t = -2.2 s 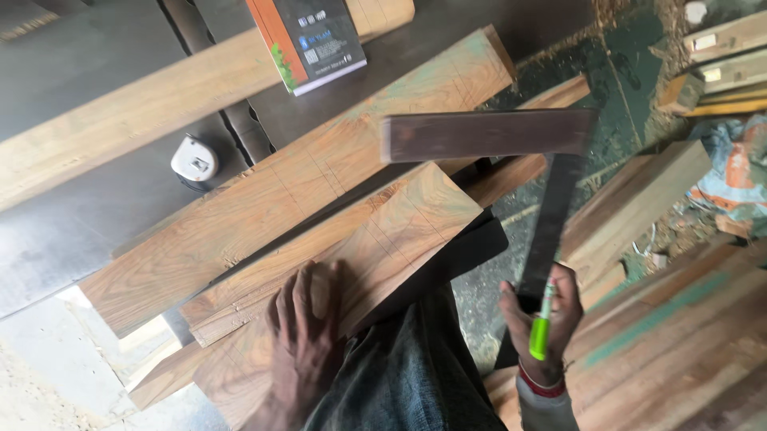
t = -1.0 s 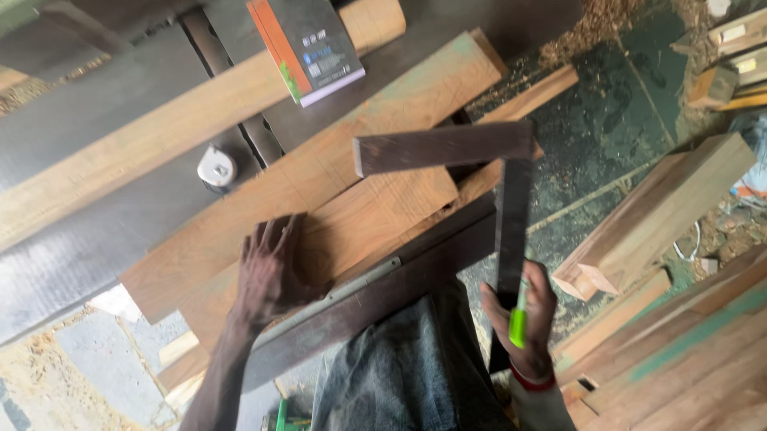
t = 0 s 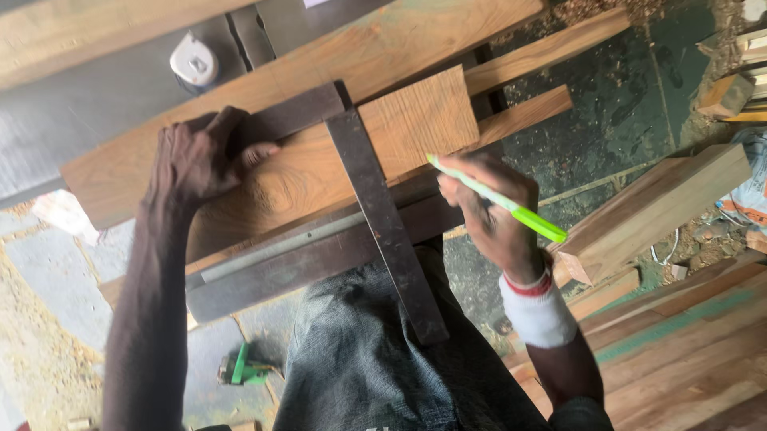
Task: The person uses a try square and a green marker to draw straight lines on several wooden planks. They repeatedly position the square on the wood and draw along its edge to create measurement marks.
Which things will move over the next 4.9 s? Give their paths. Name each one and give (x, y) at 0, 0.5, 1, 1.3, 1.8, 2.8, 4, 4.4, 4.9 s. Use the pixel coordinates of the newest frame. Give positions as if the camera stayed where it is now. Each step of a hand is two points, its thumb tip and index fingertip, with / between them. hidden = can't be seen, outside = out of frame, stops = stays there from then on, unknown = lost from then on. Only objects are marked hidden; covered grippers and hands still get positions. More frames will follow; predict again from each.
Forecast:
metal try square: (363, 168) (365, 159) (366, 165) (364, 162) (372, 160) (375, 159) (367, 158) (404, 150) (408, 146)
green and white marker: (497, 199) (469, 140) (440, 147) (417, 124) (474, 147) (471, 153) (508, 126) (510, 131) (510, 137)
left hand: (275, 153)/(241, 126) (273, 148)/(240, 121) (272, 148)/(242, 123) (271, 148)/(243, 119) (274, 145)/(250, 104) (272, 142)/(253, 107) (271, 139)/(249, 102) (317, 129)/(287, 94) (318, 126)/(297, 87)
right hand: (455, 179)/(447, 161) (421, 157)/(412, 159) (404, 166)/(405, 168) (386, 139)/(381, 135) (432, 152)/(417, 151) (428, 159)/(416, 152) (470, 122)/(451, 115) (477, 119)/(456, 112) (480, 127)/(460, 116)

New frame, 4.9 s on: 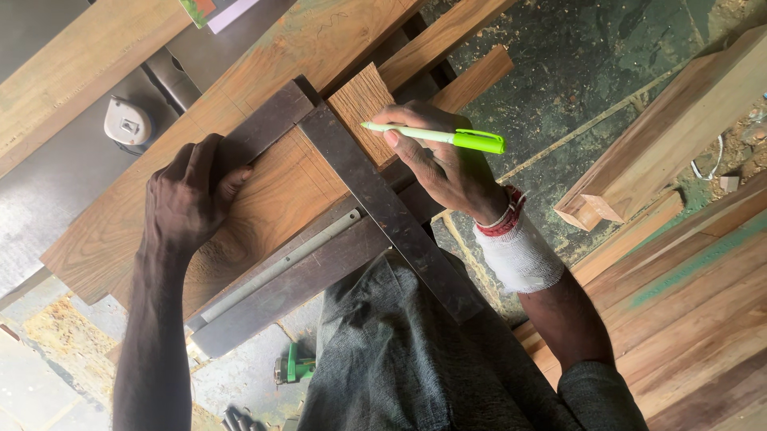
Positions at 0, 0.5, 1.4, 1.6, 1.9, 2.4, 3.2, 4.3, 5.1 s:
metal try square: (351, 162) (353, 160) (354, 166) (358, 171) (355, 168) (357, 167) (353, 164) (652, 143) (659, 118)
green and white marker: (434, 135) (436, 142) (387, 116) (336, 58) (381, 78) (387, 149) (451, 214) (631, 273) (627, 248)
short wide plank with rough-sawn end: (268, 199) (268, 199) (268, 199) (268, 199) (268, 199) (268, 199) (268, 199) (223, 194) (196, 138)
left hand: (249, 170)/(218, 138) (249, 169)/(220, 139) (249, 174)/(217, 142) (252, 173)/(221, 142) (253, 174)/(223, 144) (253, 173)/(224, 146) (259, 175)/(224, 139) (236, 237)/(219, 186) (272, 187)/(212, 99)
right hand: (393, 137)/(378, 126) (394, 147)/(383, 138) (372, 159)/(377, 145) (334, 114)/(339, 106) (348, 110)/(343, 101) (345, 129)/(337, 113) (405, 259)/(424, 212) (553, 272)/(586, 243) (554, 246)/(584, 222)

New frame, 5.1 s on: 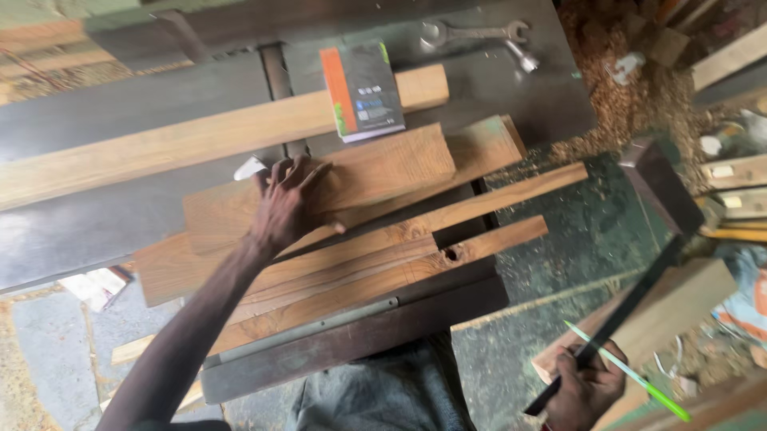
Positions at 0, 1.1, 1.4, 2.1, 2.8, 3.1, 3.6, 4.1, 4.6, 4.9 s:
metal try square: (657, 269) (638, 276) (692, 300) (622, 291) (601, 291) (585, 297) (511, 282) (396, 265) (382, 275) (384, 278)
green and white marker: (627, 370) (608, 386) (634, 412) (600, 403) (586, 403) (577, 408) (538, 378) (441, 325) (471, 324) (463, 320)
short wide plank with rough-sawn end: (321, 186) (337, 178) (337, 178) (337, 178) hidden hidden hidden hidden hidden hidden
long plank with knot hole: (360, 287) (342, 306) (296, 223) (250, 181) stops
long narrow plank with small knot: (378, 237) (378, 237) (378, 237) (378, 237) (393, 244) (405, 234) (395, 241) (409, 248) stops
short narrow wooden plank: (330, 271) (330, 271) (330, 271) (330, 271) (394, 275) (231, 280) stops
left hand: (346, 238)/(330, 161) (359, 310)/(372, 285) (316, 223)/(333, 195) (351, 268)/(340, 225) (370, 299)/(361, 263) (371, 290)/(368, 257) (359, 283)/(334, 220) (318, 242)/(292, 216) (330, 262)/(311, 223) (326, 262)/(317, 221)
right hand: (564, 354)/(592, 339) (539, 370)/(577, 351) (554, 384)/(595, 370) (530, 385)/(568, 366) (519, 389)/(558, 368) (509, 395)/(546, 374) (481, 380)/(508, 355) (400, 346)/(413, 319) (453, 321)/(450, 305) (437, 304)/(435, 292)

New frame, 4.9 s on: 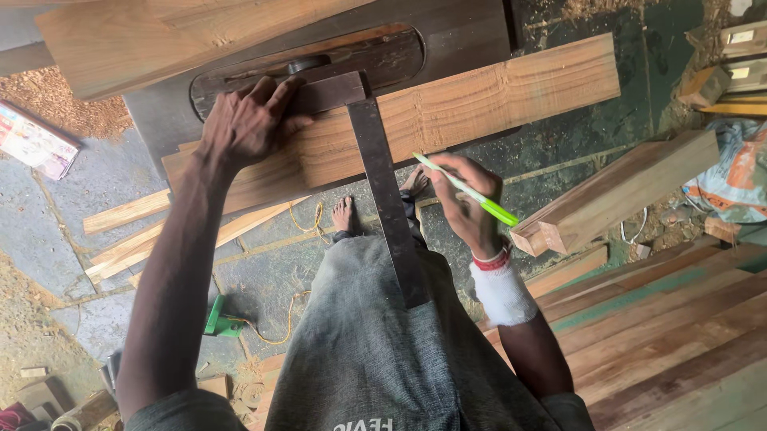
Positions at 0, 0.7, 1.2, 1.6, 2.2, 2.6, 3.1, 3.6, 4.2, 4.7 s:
green and white marker: (466, 189) (454, 154) (433, 138) (458, 158) (465, 145) (462, 146) (472, 146) (435, 132) (486, 102) (419, 128)
right hand: (438, 172)/(436, 159) (418, 155)/(413, 152) (407, 150)/(406, 153) (422, 155)/(416, 152) (431, 141)/(420, 134) (430, 141)/(420, 131) (446, 127)/(431, 114) (412, 115)/(406, 95) (465, 87)/(456, 66) (403, 116)/(400, 96)

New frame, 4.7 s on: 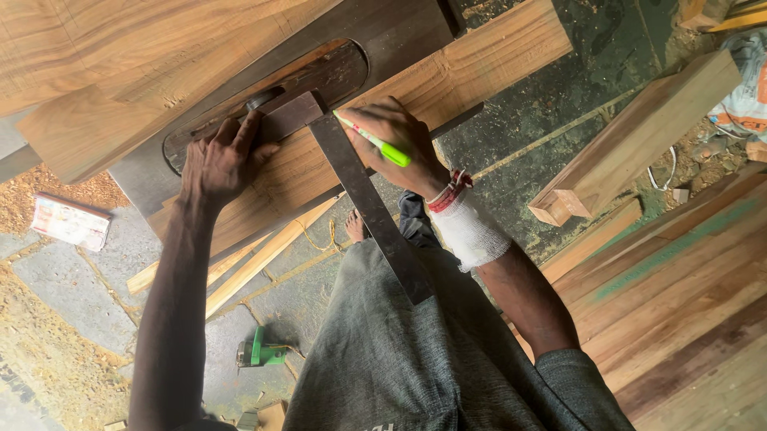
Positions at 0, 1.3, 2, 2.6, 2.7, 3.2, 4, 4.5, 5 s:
metal try square: (346, 163) (379, 148) (379, 145) (379, 147) (379, 148) (377, 146) (349, 151) (374, 150) (295, 253)
green and white marker: (373, 139) (461, 137) (459, 140) (413, 138) (429, 166) (435, 233) (398, 235) (446, 239) (378, 150)
left hand: (274, 151)/(257, 106) (315, 125)/(292, 89) (313, 126)/(288, 86) (313, 127)/(289, 88) (313, 127)/(290, 88) (312, 127)/(285, 106) (276, 145)/(240, 100) (259, 205)/(173, 183) (284, 286)/(287, 289)
right hand: (354, 131)/(346, 113) (436, 127)/(426, 111) (437, 129)/(427, 112) (390, 124)/(385, 109) (407, 151)/(402, 140) (415, 225)/(419, 209) (373, 243)/(386, 222) (416, 253)/(425, 236) (362, 186)/(336, 169)

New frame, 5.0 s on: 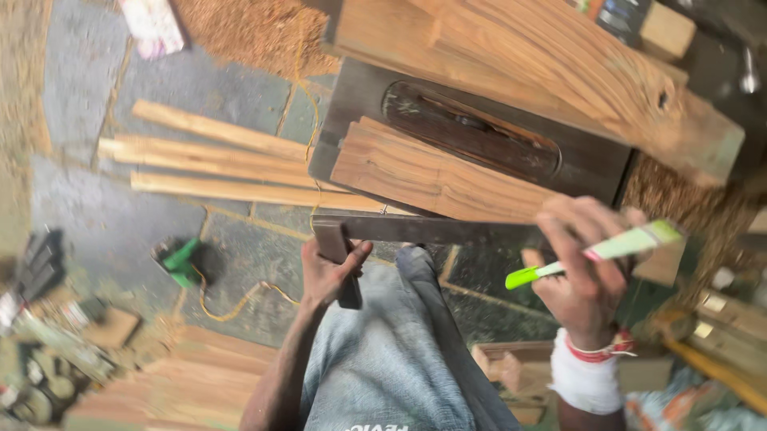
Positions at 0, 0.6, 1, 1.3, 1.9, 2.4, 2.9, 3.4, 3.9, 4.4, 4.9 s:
metal try square: (401, 229) (189, 273) (177, 301) (173, 278) (436, 210) (449, 254) (457, 209) (456, 224) (451, 227) stops
green and white marker: (592, 254) (511, 252) (499, 263) (477, 238) (568, 372) (421, 330) (505, 300) (508, 237) (500, 241) (500, 244) (533, 239)
long narrow plank with small knot: (491, 195) (445, 218) (417, 229) (417, 218) (475, 269) stops
left hand: (372, 241)/(362, 243) (294, 266)/(288, 281) (265, 311)/(263, 327) (255, 325)/(248, 336) (392, 209)/(381, 186) (393, 196)/(441, 176) (422, 194)/(451, 153) (406, 205)/(446, 170) (409, 209)/(440, 175) stops
right hand: (534, 254)/(551, 233) (465, 273)/(503, 211) (477, 272)/(476, 238) (444, 272)/(462, 203) (501, 320)/(549, 301) (410, 302)/(438, 324) (507, 282)/(512, 276) (496, 221)/(503, 209) (485, 225)/(493, 210) (483, 227)/(492, 210) (512, 214)/(510, 207)

